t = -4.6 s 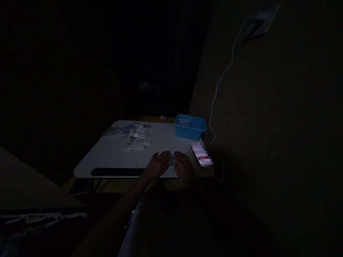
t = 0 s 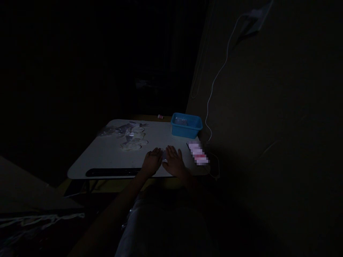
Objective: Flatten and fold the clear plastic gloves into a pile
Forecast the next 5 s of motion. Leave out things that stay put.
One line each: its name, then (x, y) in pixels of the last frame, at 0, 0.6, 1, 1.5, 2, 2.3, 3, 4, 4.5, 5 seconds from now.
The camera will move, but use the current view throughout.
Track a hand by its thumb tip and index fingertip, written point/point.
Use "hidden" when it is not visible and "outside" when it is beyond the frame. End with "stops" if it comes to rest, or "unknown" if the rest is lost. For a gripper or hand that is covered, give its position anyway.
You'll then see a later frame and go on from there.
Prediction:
left hand: (161, 157)/(163, 152) (162, 158)/(163, 152) (162, 158)/(163, 152) (162, 158)/(163, 151) (162, 157)/(164, 152) (161, 154)/(163, 151) (151, 148)/(154, 147) (164, 159)/(165, 151) stops
right hand: (163, 162)/(165, 150) (162, 164)/(163, 152) (165, 163)/(169, 151) (171, 161)/(173, 150) (172, 157)/(167, 154) (170, 157)/(167, 156) (170, 150)/(165, 150) (177, 156)/(174, 148) (163, 160)/(161, 151) (165, 160)/(166, 152)

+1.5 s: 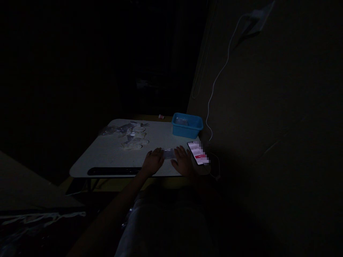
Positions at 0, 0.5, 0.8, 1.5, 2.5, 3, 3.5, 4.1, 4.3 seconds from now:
left hand: (163, 158)/(164, 151) (162, 156)/(164, 152) (161, 154)/(164, 151) (152, 148)/(155, 147) (165, 159)/(166, 151) stops
right hand: (172, 161)/(174, 150) (173, 157)/(168, 154) (170, 157)/(167, 156) (171, 150)/(165, 150) (178, 156)/(175, 148) (163, 159)/(162, 150) (166, 159)/(167, 152) stops

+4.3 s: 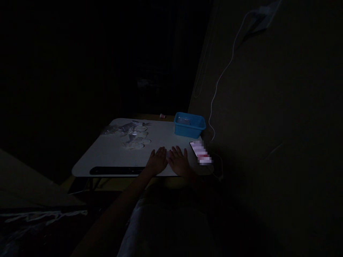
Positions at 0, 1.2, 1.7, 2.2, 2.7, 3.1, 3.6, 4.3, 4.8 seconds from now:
right hand: (168, 159)/(168, 152) (176, 156)/(179, 148) (167, 161)/(167, 151) (175, 162)/(177, 153) (166, 159)/(165, 151) (179, 159)/(179, 146) (170, 158)/(171, 148) (171, 152)/(167, 146) (170, 155)/(169, 155)

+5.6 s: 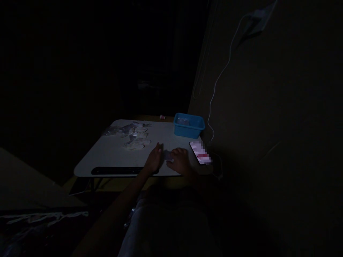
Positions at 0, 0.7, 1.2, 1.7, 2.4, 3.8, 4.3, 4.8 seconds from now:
left hand: (160, 150)/(161, 144) (166, 162)/(170, 153) (166, 163)/(170, 154) (167, 162)/(171, 153) (168, 160)/(171, 153) (165, 162)/(169, 153) (166, 160)/(168, 151) (167, 160)/(166, 149)
right hand: (169, 161)/(169, 156) (165, 161)/(168, 151) (165, 161)/(168, 152) (169, 160)/(170, 150) (173, 161)/(170, 160) (165, 161)/(167, 152) (167, 159)/(167, 152) (167, 154)/(169, 154)

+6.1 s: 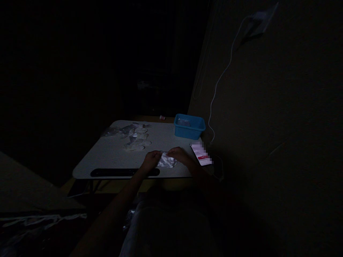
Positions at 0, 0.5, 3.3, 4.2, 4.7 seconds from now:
folded clear plastic glove: (167, 160) (166, 158) (183, 122) stops
right hand: (167, 155)/(168, 157) (169, 155)/(171, 156) (165, 134)/(161, 132) (163, 144)/(158, 144) (169, 146)/(165, 145)

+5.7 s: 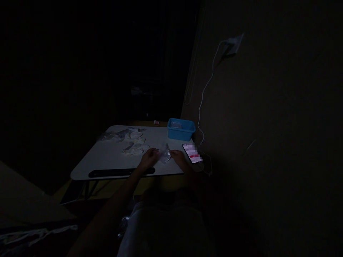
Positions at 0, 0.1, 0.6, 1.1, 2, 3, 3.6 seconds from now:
left hand: (159, 154)/(157, 151) (162, 157)/(160, 153) (152, 146)/(152, 149) (161, 151)/(158, 152) unknown
right hand: (170, 152)/(169, 155) (168, 153)/(166, 155) (171, 148)/(170, 152) (170, 149)/(170, 153) (178, 150)/(176, 147) (177, 150)/(175, 144) (177, 150)/(174, 150)

